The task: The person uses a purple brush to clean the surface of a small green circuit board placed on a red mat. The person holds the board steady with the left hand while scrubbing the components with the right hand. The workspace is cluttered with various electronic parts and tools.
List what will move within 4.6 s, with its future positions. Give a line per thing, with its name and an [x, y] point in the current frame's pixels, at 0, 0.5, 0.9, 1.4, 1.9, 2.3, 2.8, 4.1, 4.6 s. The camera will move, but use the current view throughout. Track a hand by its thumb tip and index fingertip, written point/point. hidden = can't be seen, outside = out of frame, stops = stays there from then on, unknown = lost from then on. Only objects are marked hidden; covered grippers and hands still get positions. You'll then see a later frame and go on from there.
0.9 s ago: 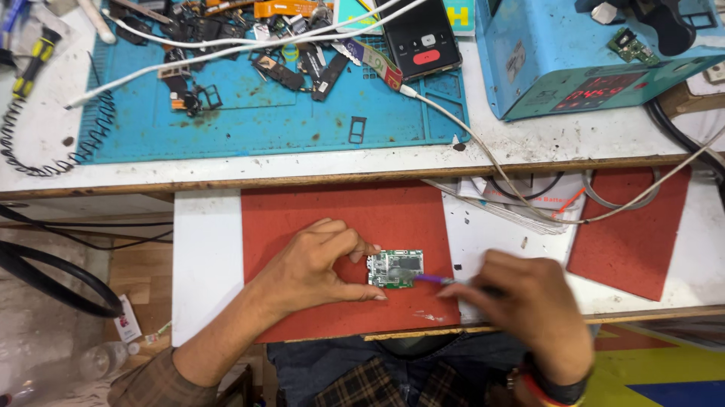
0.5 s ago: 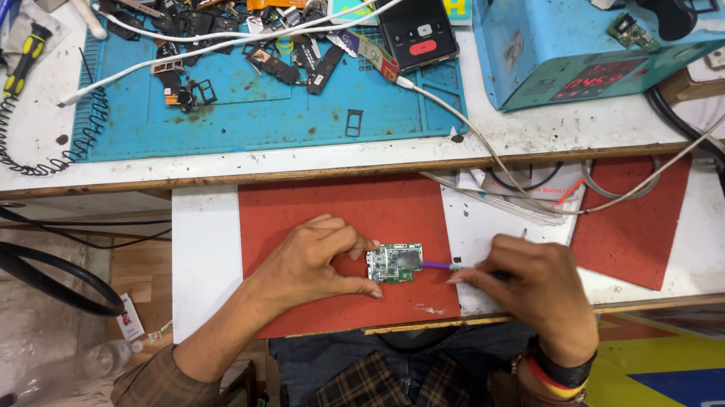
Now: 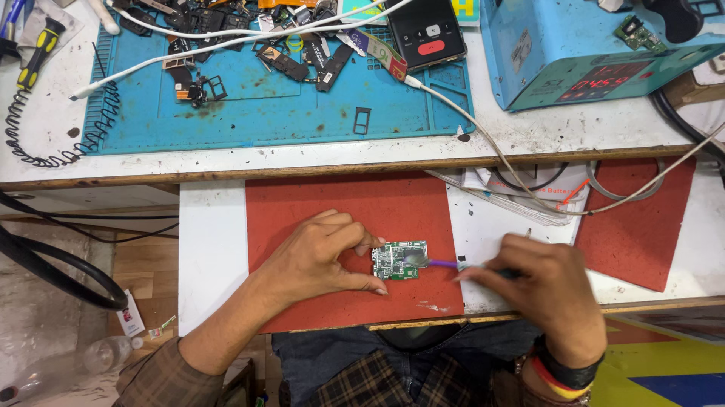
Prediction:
purple brush: [459, 266] [458, 269] [439, 286] [437, 278] [432, 268] [431, 265] [439, 269] [429, 283] [439, 283]
left hand: [381, 296]/[360, 255] [382, 296]/[360, 255] [380, 298]/[359, 255] [381, 295]/[359, 254] [382, 296]/[358, 250] [384, 295]/[373, 241] [382, 296]/[366, 248] [379, 293]/[353, 252] [381, 295]/[360, 251]
right hand: [461, 274]/[493, 275] [460, 279]/[493, 276] [441, 296]/[472, 294] [437, 292]/[474, 286] [428, 281]/[469, 280] [430, 277]/[467, 278] [445, 278]/[475, 279] [433, 297]/[461, 294] [445, 294]/[478, 292]

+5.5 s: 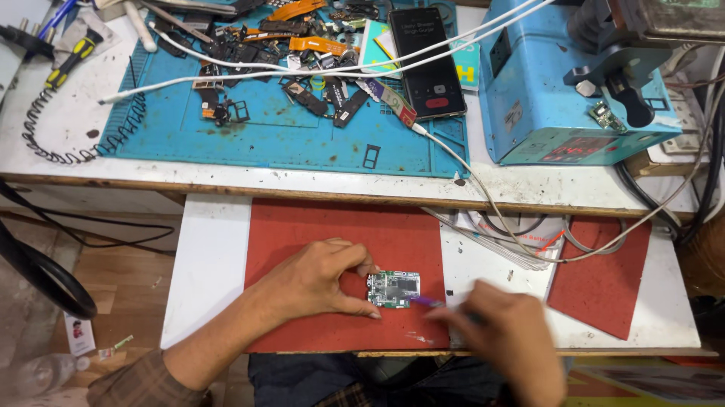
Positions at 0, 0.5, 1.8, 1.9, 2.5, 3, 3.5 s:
purple brush: [436, 303] [428, 305] [422, 303] [421, 306] [428, 302] [410, 310] [425, 308]
right hand: [433, 315]/[473, 319] [427, 317]/[469, 319] [421, 315]/[457, 316] [422, 317]/[457, 318] [426, 314]/[459, 314] [413, 322]/[452, 324] [419, 319]/[460, 321]

